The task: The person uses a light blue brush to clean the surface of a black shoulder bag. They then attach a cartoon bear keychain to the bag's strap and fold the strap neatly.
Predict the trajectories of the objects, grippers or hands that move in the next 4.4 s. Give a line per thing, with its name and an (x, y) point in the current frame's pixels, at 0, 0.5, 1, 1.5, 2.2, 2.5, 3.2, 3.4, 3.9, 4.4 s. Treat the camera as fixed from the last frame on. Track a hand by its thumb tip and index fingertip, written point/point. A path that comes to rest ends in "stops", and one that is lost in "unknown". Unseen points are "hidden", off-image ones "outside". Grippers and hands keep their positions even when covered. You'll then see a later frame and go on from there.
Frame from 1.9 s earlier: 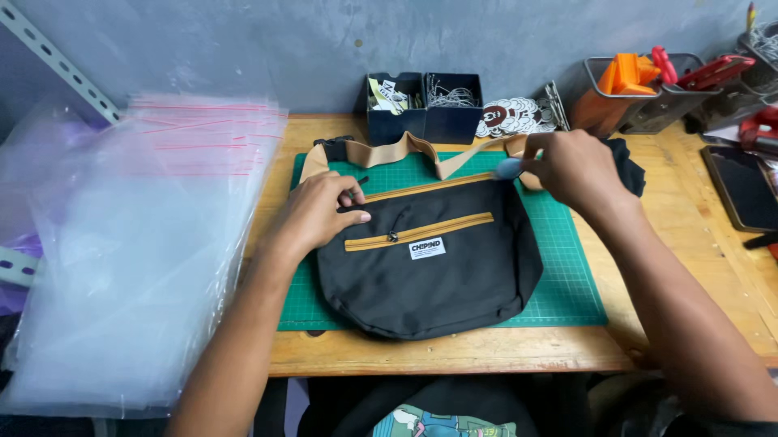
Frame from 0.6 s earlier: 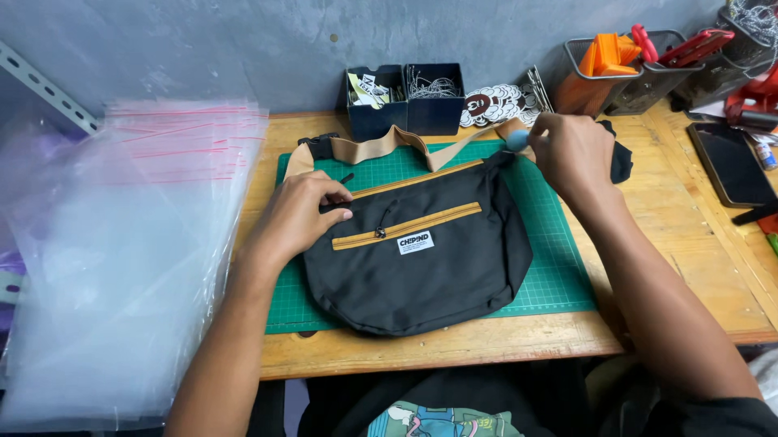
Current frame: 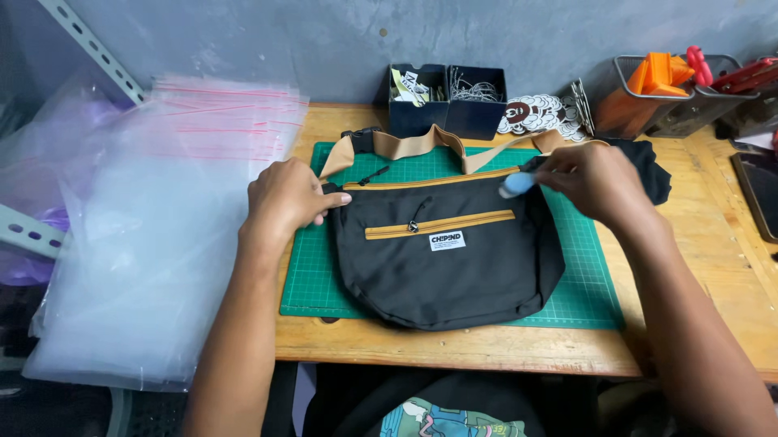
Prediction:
black shoulder bag with tan strap: (442, 249) (444, 249) (443, 248) (441, 247) (444, 212) (536, 140) (465, 260) (464, 262) (462, 263) (456, 261)
light blue brush: (537, 180) (487, 165) (376, 197) (381, 207) (394, 73) (427, 117) (486, 198) (432, 181) (427, 187) (380, 183)
left hand: (346, 199)/(317, 219) (343, 197)/(328, 218) (340, 189)/(336, 191) (329, 207)/(328, 197) (323, 128)/(337, 119) (354, 133)/(354, 137) (365, 189)/(377, 167) (359, 200)/(372, 171) (346, 194)/(346, 187) (334, 182)/(339, 176)
right hand: (536, 178)/(539, 178) (481, 170)/(483, 154) (368, 209)/(370, 190) (384, 208)/(382, 208) (365, 104)/(356, 86) outside (490, 197)/(470, 189) (429, 185)/(417, 177) (427, 186)/(422, 186) (377, 187)/(372, 183)

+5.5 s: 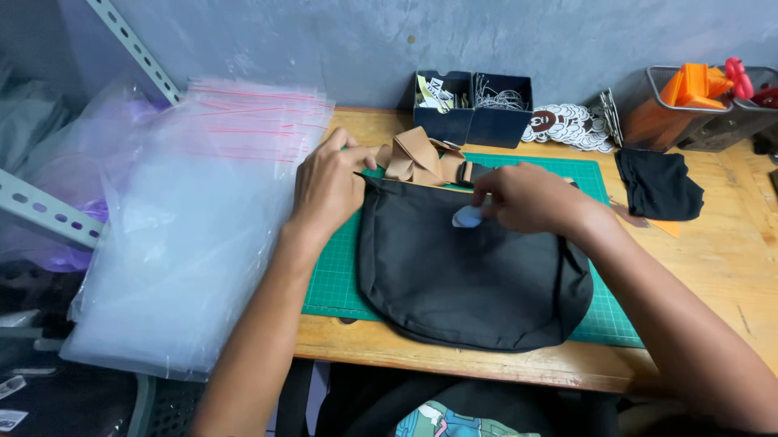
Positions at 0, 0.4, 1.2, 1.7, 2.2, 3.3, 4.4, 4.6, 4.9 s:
light blue brush: (484, 211) (436, 191) (402, 244) (417, 172) (575, 193) (520, 218) (395, 226) (409, 256) (455, 223)
left hand: (351, 175)/(367, 173) (374, 216)/(378, 192) (360, 215)/(364, 197) (360, 214)/(364, 197) (364, 214)/(378, 193) (371, 217)/(390, 193) (360, 224)/(385, 187) (361, 227)/(386, 187) (378, 235)/(392, 193)
right hand: (490, 210)/(479, 207) (443, 189)/(435, 189) (399, 256)/(392, 245) (410, 180)/(413, 170) (585, 193)/(580, 190) (518, 219)/(512, 215) (392, 230)/(392, 228) (407, 262)/(404, 259) (458, 231)/(457, 227)

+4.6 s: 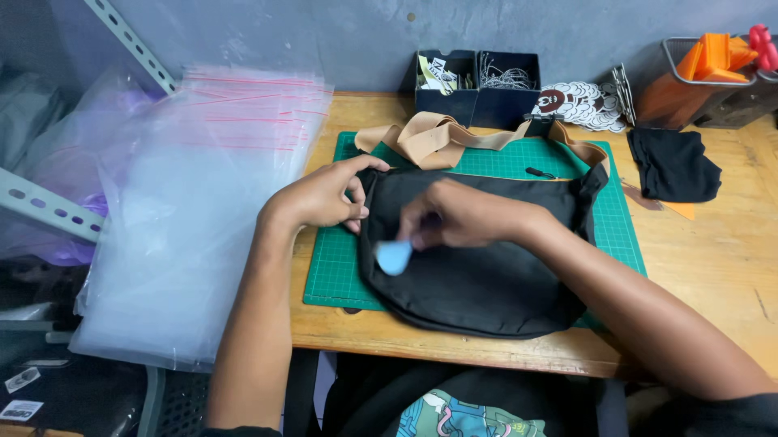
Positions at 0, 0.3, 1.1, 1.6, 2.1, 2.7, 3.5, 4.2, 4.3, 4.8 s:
light blue brush: (411, 244) (458, 209) (456, 313) (439, 244) (413, 223) (454, 202) (616, 238) (477, 213) (494, 158) (414, 177)
left hand: (361, 215)/(386, 173) (379, 222)/(392, 179) (373, 221)/(391, 178) (369, 219)/(394, 177) (364, 212)/(381, 160) (404, 234)/(415, 175) (445, 275)/(462, 217) (381, 211)/(365, 200) (377, 207)/(371, 192) (366, 215)/(364, 182)
right hand: (409, 250)/(406, 247) (461, 217)/(460, 214) (457, 319)/(457, 319) (439, 244)/(436, 249) (413, 226)/(407, 223) (456, 206)/(453, 203) (626, 232)/(618, 239) (479, 219)/(484, 219) (491, 168)/(492, 157) (414, 181)/(418, 181)

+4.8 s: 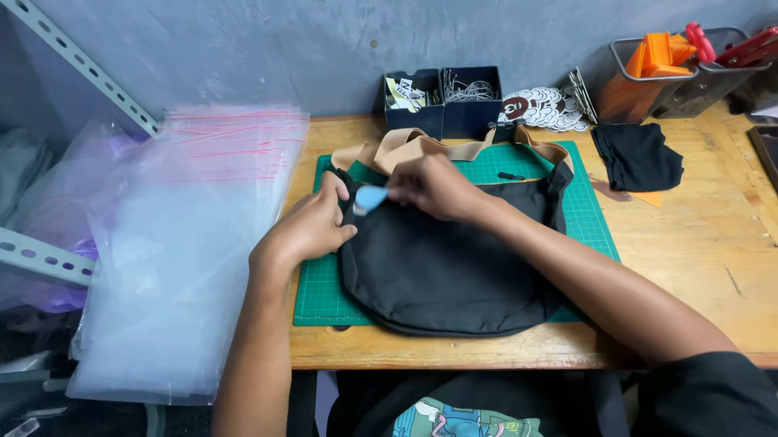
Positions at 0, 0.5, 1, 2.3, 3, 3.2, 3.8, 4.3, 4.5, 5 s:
black shoulder bag with tan strap: (451, 256) (452, 257) (457, 259) (457, 259) (456, 255) (456, 256) (456, 252) (450, 257) (426, 261) (406, 207)
light blue brush: (389, 193) (391, 192) (427, 215) (445, 154) (479, 118) (451, 160) (627, 162) (654, 176) stops
left hand: (346, 233)/(341, 202) (353, 239)/(349, 213) (387, 240)/(387, 206) (417, 198)/(394, 155) (394, 172)/(403, 174) (400, 174)/(407, 175) (426, 192)/(422, 142) (473, 218)/(471, 202) (499, 221)/(467, 174) (347, 160)/(378, 139)
right hand: (389, 196)/(393, 196) (387, 195)/(390, 195) (427, 216)/(430, 219) (442, 159)/(435, 149) (477, 122)/(471, 108) (454, 159)/(446, 150) (632, 162)/(628, 164) (544, 163)/(546, 175) (481, 193)/(454, 182) (538, 120)/(490, 136)

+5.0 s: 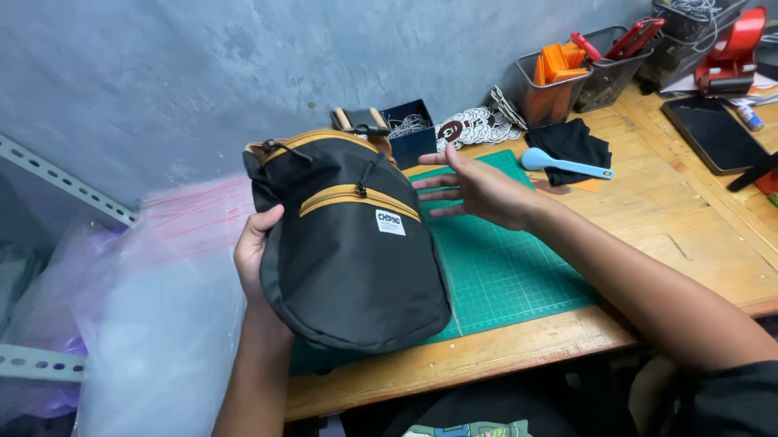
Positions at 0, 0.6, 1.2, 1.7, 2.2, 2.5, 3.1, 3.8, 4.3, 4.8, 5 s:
black shoulder bag with tan strap: (353, 243) (365, 254) (433, 263) (437, 273) (449, 283) (420, 290) (405, 290) stops
left hand: (285, 214)/(311, 190) (301, 217)/(302, 203) (315, 206)/(318, 233) (324, 234)/(314, 255) (337, 246)/(324, 262) (317, 249)/(306, 268) (428, 222)/(423, 194) (457, 187)/(461, 199) (456, 190)/(452, 187) (465, 194)/(455, 202) (459, 189)/(455, 200)
right hand: (446, 143)/(419, 164) (430, 201)/(431, 191) (420, 196)/(419, 193) (399, 208)/(400, 207) (369, 218)/(381, 222) (434, 205)/(444, 209) (471, 178)/(468, 176) (459, 156)/(463, 181) (468, 174)/(465, 180) (388, 129)/(385, 128) (388, 122)/(389, 124)

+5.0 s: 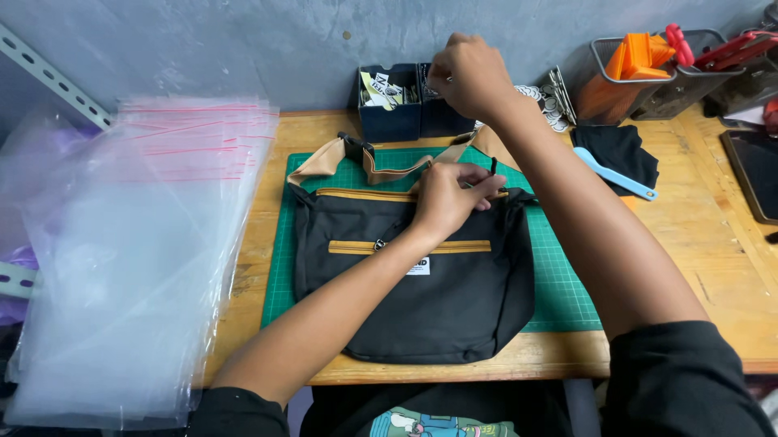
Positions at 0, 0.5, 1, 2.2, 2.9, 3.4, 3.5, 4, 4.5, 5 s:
thin gray tag string: (433, 87) (496, 39) (519, 153) (503, 167) (511, 181) (506, 179) (502, 176) (496, 164) (507, 167) (503, 177)
left hand: (504, 177)/(494, 187) (503, 174)/(492, 185) (496, 167)/(497, 167) (493, 160)/(493, 166) (504, 177)/(501, 168) (481, 178)/(483, 156) (478, 173)/(476, 151) (482, 175)/(484, 165) (506, 169)/(500, 157) (501, 184)/(500, 173)
right hand: (435, 78)/(435, 81) outside/(508, 2) (536, 150)/(526, 137) (517, 170)/(516, 164) (517, 191)/(517, 185) (515, 185)/(512, 178) (512, 187)/(509, 177) (516, 179)/(513, 173) (499, 182)/(503, 178) (508, 175)/(506, 171)

